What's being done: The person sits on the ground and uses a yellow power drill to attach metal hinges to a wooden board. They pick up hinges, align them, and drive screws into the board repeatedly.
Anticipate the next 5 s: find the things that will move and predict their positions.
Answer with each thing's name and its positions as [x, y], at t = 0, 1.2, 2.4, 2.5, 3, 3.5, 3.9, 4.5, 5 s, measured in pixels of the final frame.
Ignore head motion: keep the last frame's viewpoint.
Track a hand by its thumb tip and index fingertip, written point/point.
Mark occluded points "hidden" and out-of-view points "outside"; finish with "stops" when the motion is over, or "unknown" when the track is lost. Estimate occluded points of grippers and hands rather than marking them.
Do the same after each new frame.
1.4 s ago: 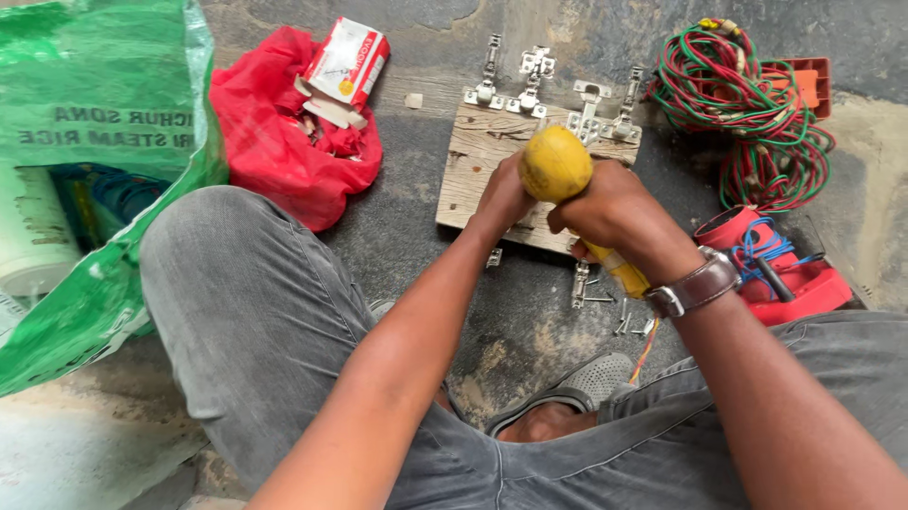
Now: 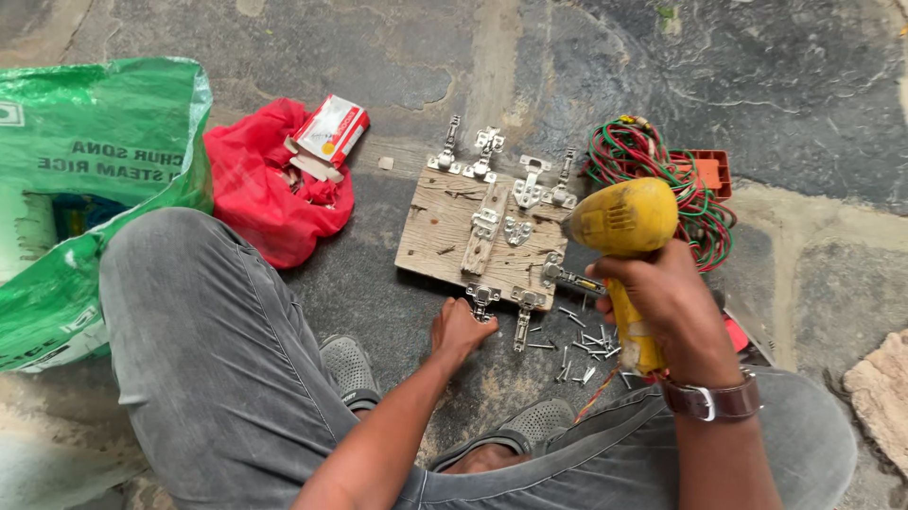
yellow power drill: [627, 248] [627, 255] [600, 277] [605, 282] [612, 285] [578, 305] [571, 301] [563, 295] [566, 296]
left hand: [495, 320]/[467, 316] [480, 243]/[487, 246] [509, 251]/[522, 246] [527, 263]/[536, 262] [529, 275]/[541, 270] [520, 285]/[524, 281] [519, 288]/[522, 282] [522, 288]/[531, 282] [542, 283]/[544, 279]
right hand: [594, 270]/[599, 255] [608, 265]/[596, 254] [573, 314]/[572, 294] [580, 319]/[578, 301] [597, 324]/[593, 300] [574, 345]/[583, 326] [566, 339]/[572, 318] [558, 334]/[570, 320] [569, 334]/[576, 322]

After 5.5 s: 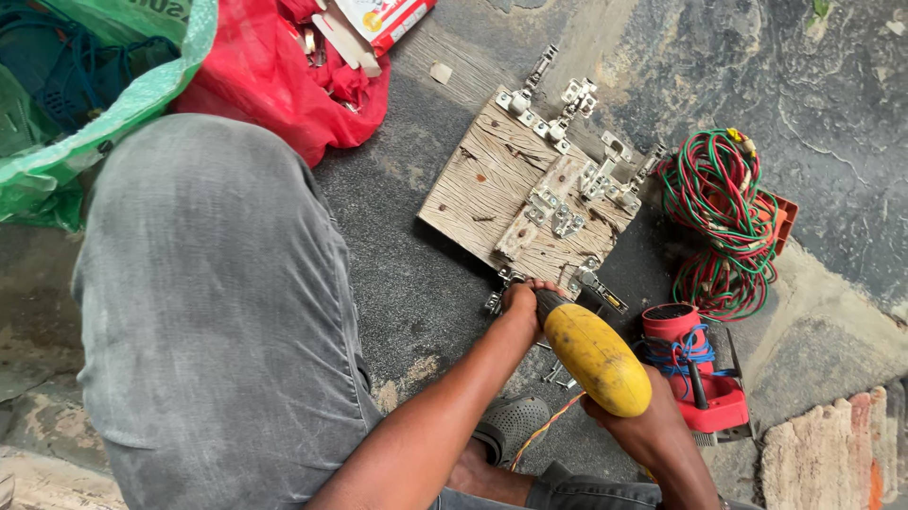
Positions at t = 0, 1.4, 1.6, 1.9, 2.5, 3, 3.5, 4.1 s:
yellow power drill: [597, 360] [598, 358] [593, 359] [590, 353] [605, 352] [604, 349] [591, 348] [661, 362]
right hand: [585, 403]/[590, 384] [582, 398]/[594, 380] [587, 402]/[600, 384] [589, 400]/[602, 374] [589, 396]/[592, 371] [587, 394]/[590, 370] [579, 394]/[586, 370] [632, 400]/[630, 366]

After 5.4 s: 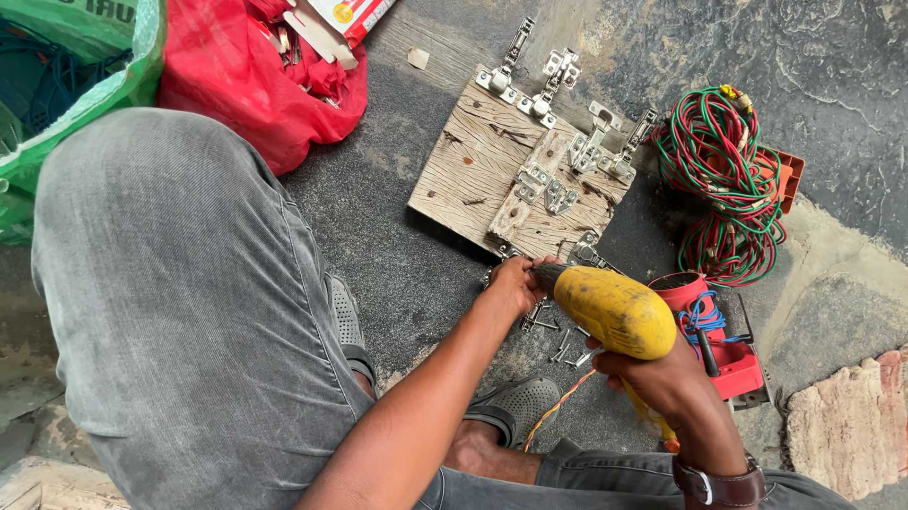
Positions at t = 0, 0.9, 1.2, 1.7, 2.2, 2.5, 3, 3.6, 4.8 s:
yellow power drill: [616, 319] [592, 309] [586, 308] [603, 304] [627, 327] [637, 326] [630, 324] [596, 320] [574, 320]
right hand: [594, 363]/[591, 324] [584, 361]/[592, 351] [582, 362]/[597, 349] [586, 349]/[579, 312] [606, 371]/[603, 329] [609, 372]/[605, 335] [601, 365]/[596, 332] [585, 368]/[585, 336] [576, 360]/[590, 335]

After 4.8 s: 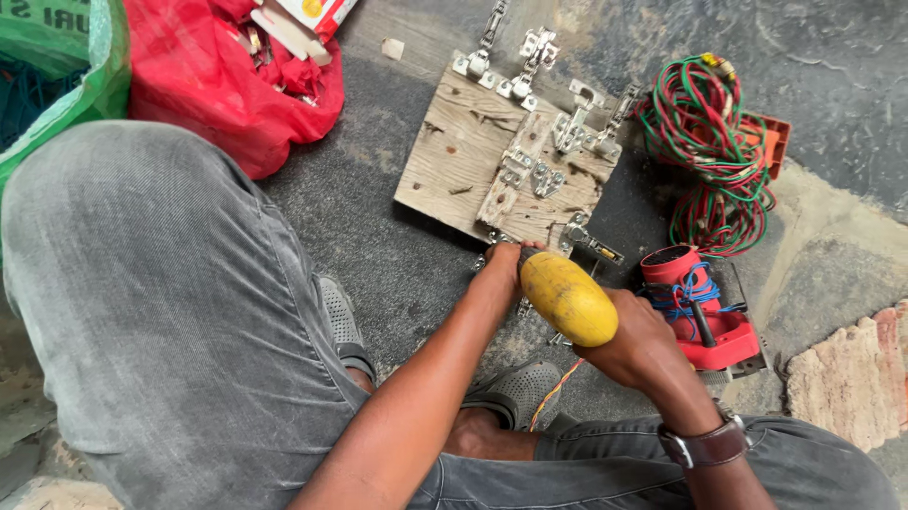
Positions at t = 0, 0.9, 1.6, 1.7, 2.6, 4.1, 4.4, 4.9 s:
yellow power drill: [569, 299] [573, 300] [609, 300] [606, 299] [725, 300] [617, 301] [616, 298] [616, 291]
silver metal hinge: [491, 248] [491, 248] hidden hidden [490, 268] [486, 265] [481, 262] [488, 265]
left hand: [515, 249]/[523, 245] [505, 241]/[519, 243] [646, 279]/[638, 282] [643, 280]/[635, 283] [499, 265]/[484, 262] [503, 256]/[488, 270] [500, 267]/[484, 275] [498, 284]/[464, 257]
right hand: [574, 339]/[587, 313] [589, 342]/[592, 315] [581, 336]/[585, 316] [583, 334]/[589, 313] [677, 334]/[683, 302] [592, 340]/[592, 325] [590, 336]/[591, 320] [594, 330]/[595, 314]

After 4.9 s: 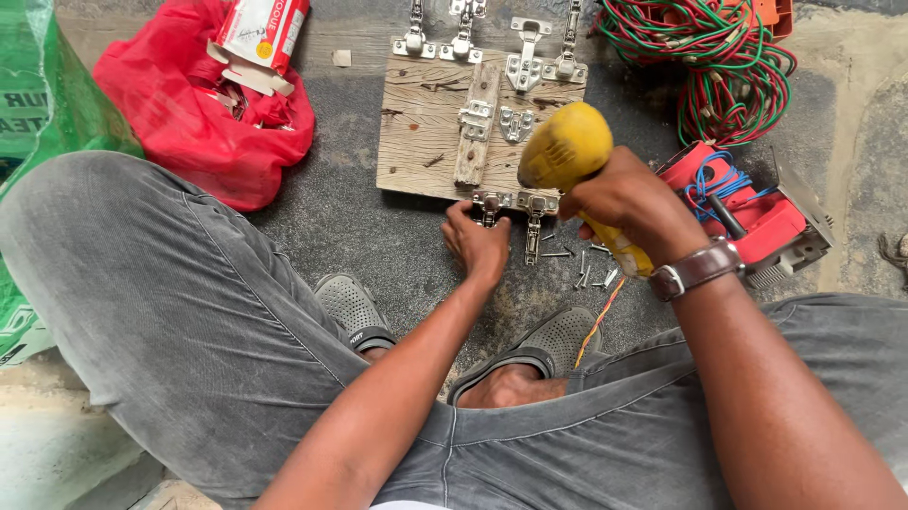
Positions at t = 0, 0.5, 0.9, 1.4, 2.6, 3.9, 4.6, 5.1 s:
yellow power drill: [575, 166] [555, 156] [545, 158] [534, 158] [505, 177] [512, 194] [504, 192] [496, 190]
silver metal hinge: [490, 207] [501, 222] stops
left hand: [506, 222]/[468, 208] [569, 121]/[563, 118] [556, 116]/[554, 112] [538, 116]/[539, 114] [489, 153]/[513, 143] [471, 165]/[502, 153] [459, 162]/[491, 150] [456, 173]/[490, 154]
right hand: [565, 210]/[568, 198] [545, 209]/[549, 200] [546, 211]/[548, 210] [537, 209]/[542, 205] [532, 214]/[548, 218] [523, 229]/[536, 231] [523, 230]/[531, 228] [516, 216]/[533, 213]

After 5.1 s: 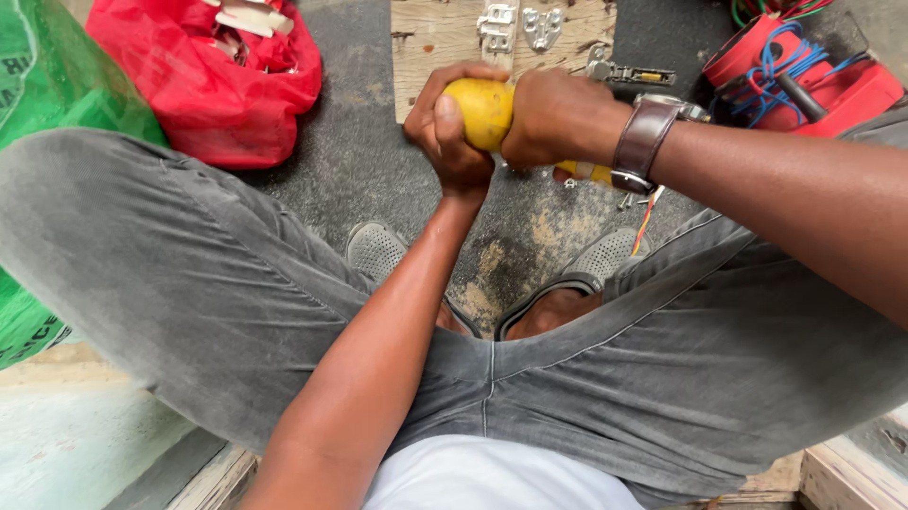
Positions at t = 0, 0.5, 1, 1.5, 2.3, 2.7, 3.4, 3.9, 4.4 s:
yellow power drill: [497, 122] [513, 112] [705, 37] outside outside outside outside outside [750, 14]
silver metal hinge: [514, 164] [514, 164] [514, 164] [512, 156] [504, 158] [495, 149] stops
left hand: [448, 102]/[486, 80] [469, 93]/[503, 76] [457, 98]/[479, 131] [528, 173]/[492, 164] [487, 155]/[467, 148] [643, 194]/[657, 175] [653, 145]/[651, 143] [662, 159]/[655, 159] [566, 70]/[579, 55]
right hand: [522, 151]/[540, 147] [528, 157]/[542, 156] [652, 95]/[650, 64] [806, 48]/outside [869, 59]/outside [877, 57]/outside [853, 52]/[859, 18] [781, 52]/[783, 15] [704, 69]/[688, 65]

